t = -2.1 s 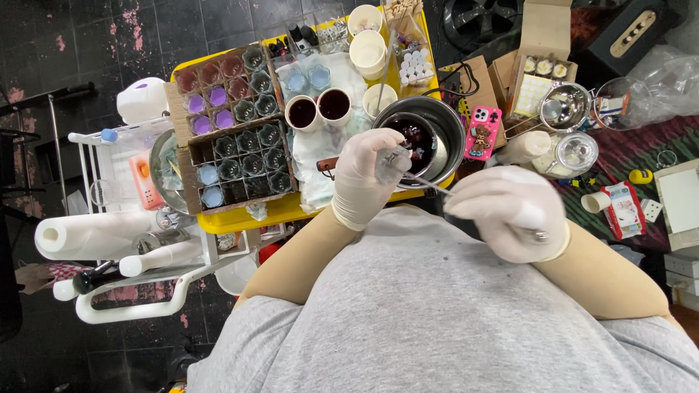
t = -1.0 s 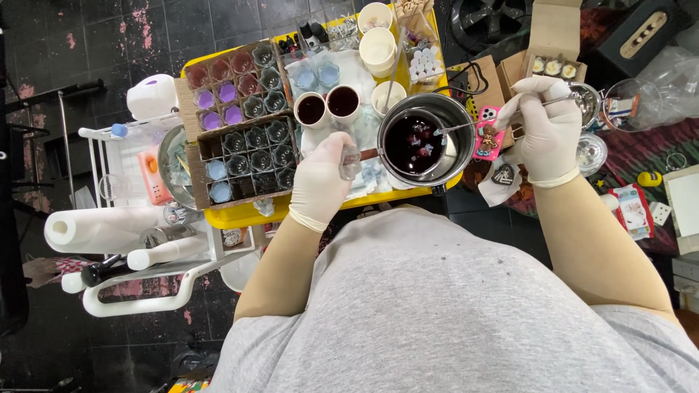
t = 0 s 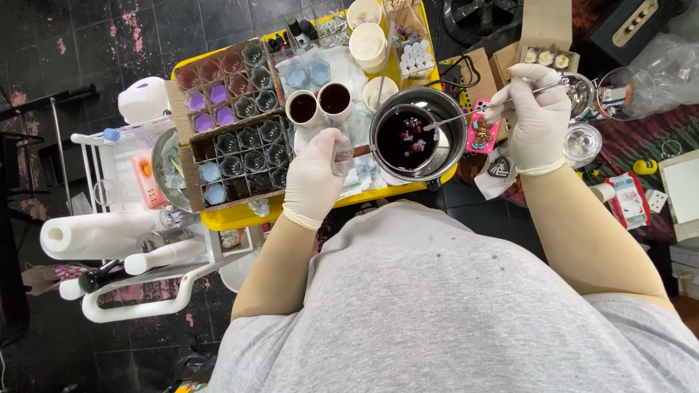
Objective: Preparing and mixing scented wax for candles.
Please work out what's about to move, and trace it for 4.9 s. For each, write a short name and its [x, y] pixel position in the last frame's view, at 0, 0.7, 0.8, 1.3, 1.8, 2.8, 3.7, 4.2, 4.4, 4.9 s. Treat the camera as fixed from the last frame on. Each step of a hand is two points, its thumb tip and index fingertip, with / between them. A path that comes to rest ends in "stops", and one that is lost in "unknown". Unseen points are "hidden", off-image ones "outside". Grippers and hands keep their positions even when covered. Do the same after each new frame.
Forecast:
long metal stirring spoon: [495, 106] [506, 101] [491, 104] [472, 109] [462, 130] [445, 126] [437, 135] [433, 157] [434, 142] [462, 124]
right hand: [518, 79]/[517, 72] [528, 74]/[527, 68] [522, 78]/[519, 69] [482, 101]/[477, 85] [460, 130]/[456, 118] [453, 128]/[437, 114] [439, 143]/[432, 131] [426, 164]/[421, 151] [430, 146]/[426, 135] [485, 100]/[474, 94]

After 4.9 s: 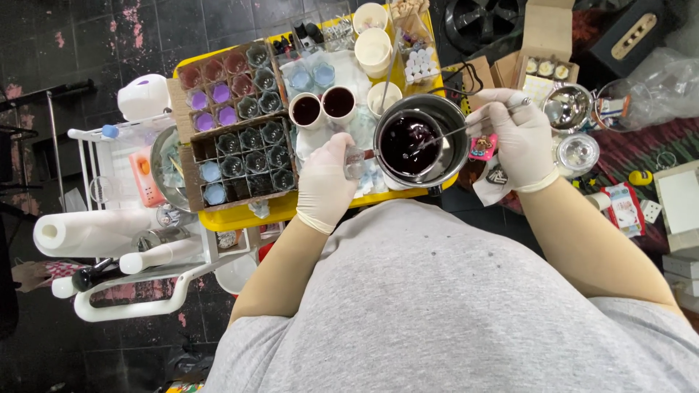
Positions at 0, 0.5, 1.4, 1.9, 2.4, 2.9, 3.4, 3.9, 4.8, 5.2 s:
small clear glass: [354, 162] [352, 162] [352, 161] [353, 161] [378, 161] [412, 160] [413, 175] [415, 178] [399, 167] [387, 166]
long metal stirring spoon: [470, 127] [494, 116] [488, 108] [522, 100] [517, 142] [524, 132] [523, 133] [511, 116] [493, 109] [480, 115]
left hand: [359, 167]/[351, 144] [355, 171]/[351, 145] [358, 167]/[351, 142] [359, 167]/[351, 145] [398, 170]/[390, 138] [425, 188]/[418, 146] [427, 205]/[427, 152] [431, 202]/[427, 169] [410, 192]/[410, 160] [399, 193]/[398, 164]
right hand: [493, 103]/[482, 97] [515, 94]/[504, 92] [511, 81]/[502, 82] [550, 69]/[537, 81] [603, 135]/[557, 134] [577, 135]/[566, 116] [596, 119]/[552, 115] [555, 101]/[532, 97] [546, 85]/[523, 90] [529, 102]/[504, 103]

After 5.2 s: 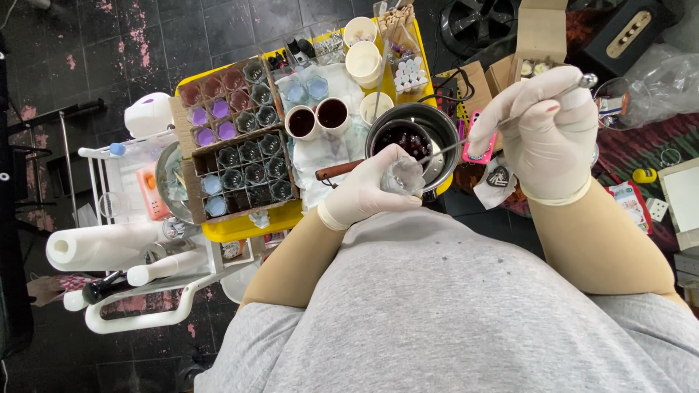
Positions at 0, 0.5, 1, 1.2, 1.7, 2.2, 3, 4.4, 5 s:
small clear glass: [403, 177] [409, 184] [413, 185] [415, 190] [417, 191] [417, 180] stops
long metal stirring spoon: [499, 126] [497, 123] [500, 102] [468, 105] [458, 113] [504, 111] [487, 110] [506, 112] [503, 108]
left hand: [416, 203]/[413, 174] [416, 212]/[427, 178] [417, 212]/[433, 172] [411, 213]/[439, 181] [413, 215]/[439, 182] [422, 208]/[435, 172] [421, 210]/[434, 177] [424, 210]/[438, 185] [423, 209]/[435, 184]
right hand: [551, 112]/[523, 113] [555, 98]/[520, 107] [576, 37]/[542, 67] [518, 26]/[495, 65] [497, 35]/[470, 69] [571, 62]/[530, 85] [542, 63]/[508, 91] [571, 74]/[532, 100] [571, 57]/[531, 86]

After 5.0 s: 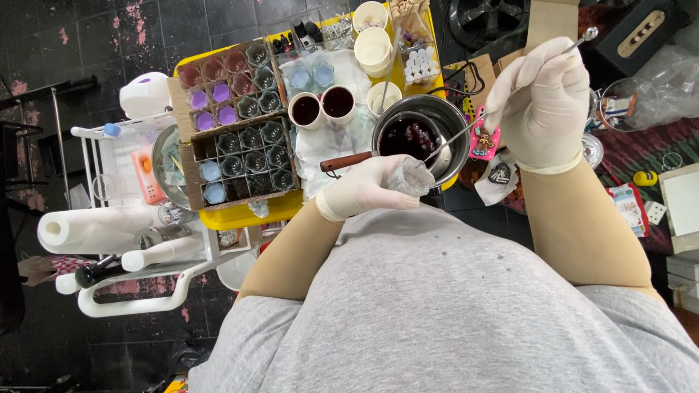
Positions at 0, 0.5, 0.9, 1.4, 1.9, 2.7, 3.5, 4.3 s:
small clear glass: [410, 177] [406, 176] [403, 174] [393, 168] [388, 167] [385, 167] [388, 160] [385, 157]
long metal stirring spoon: [499, 106] [502, 117] [499, 112] [489, 153] [473, 171] [480, 167] [512, 122] [498, 167]
left hand: [415, 206]/[429, 181] [413, 203]/[425, 175] [410, 202]/[420, 166] [404, 194]/[408, 159] [403, 187]/[399, 154] [401, 177]/[392, 151] [420, 181]/[408, 151] [415, 176]/[403, 149]
right hand: [570, 56]/[528, 85] [566, 82]/[527, 104] [576, 77]/[533, 101] [538, 159]/[507, 152] [508, 189]/[481, 181] [525, 181]/[493, 171] [596, 105]/[559, 117] [540, 171]/[537, 154]

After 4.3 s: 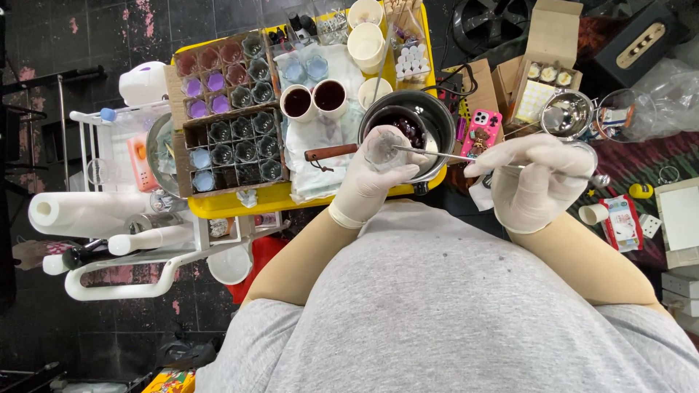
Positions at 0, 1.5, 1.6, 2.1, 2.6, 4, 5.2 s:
long metal stirring spoon: [495, 164] [482, 185] [476, 186] [469, 190] [476, 173] [462, 167] [469, 169]
left hand: [412, 170]/[402, 143] [411, 159]/[393, 135] [409, 155]/[393, 131] [409, 146]/[389, 124] [408, 139]/[386, 118] [398, 141]/[387, 113] [405, 148]/[385, 124]
right hand: [536, 169]/[534, 152] [499, 195]/[486, 197] [480, 189]/[477, 197] [477, 195]/[469, 200] [487, 180]/[490, 183] [463, 166]/[452, 173] [482, 165]/[466, 174]

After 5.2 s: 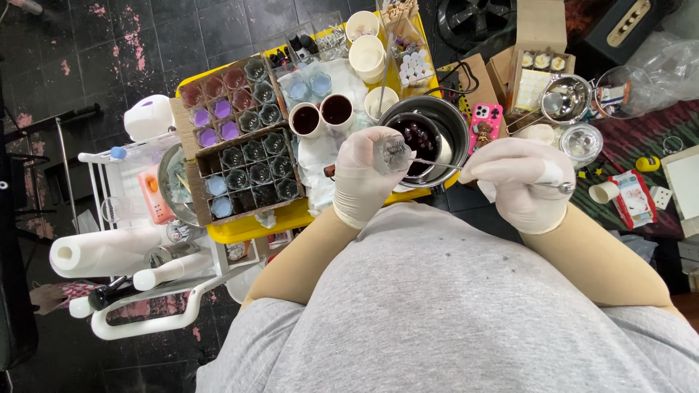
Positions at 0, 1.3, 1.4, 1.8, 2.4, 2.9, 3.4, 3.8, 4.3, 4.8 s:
long metal stirring spoon: [481, 171] [501, 164] [500, 166] [499, 170] [494, 170] [493, 182] [522, 163] [490, 185] [492, 186] [526, 158]
left hand: [412, 155]/[390, 135] [415, 153]/[394, 131] [415, 152]/[395, 131] [415, 153]/[397, 129] [418, 152]/[397, 122] [404, 155]/[396, 128] [400, 151]/[392, 126] [403, 148]/[394, 126] [405, 146]/[401, 127] [414, 157]/[387, 111]
right hand: [494, 166]/[478, 177] [522, 158]/[512, 164] [520, 158]/[511, 165] [522, 168]/[515, 173] [509, 166]/[501, 174] [502, 181]/[497, 187] [570, 164]/[566, 146] [497, 209]/[494, 199] [497, 189]/[492, 194] [575, 153]/[572, 135]

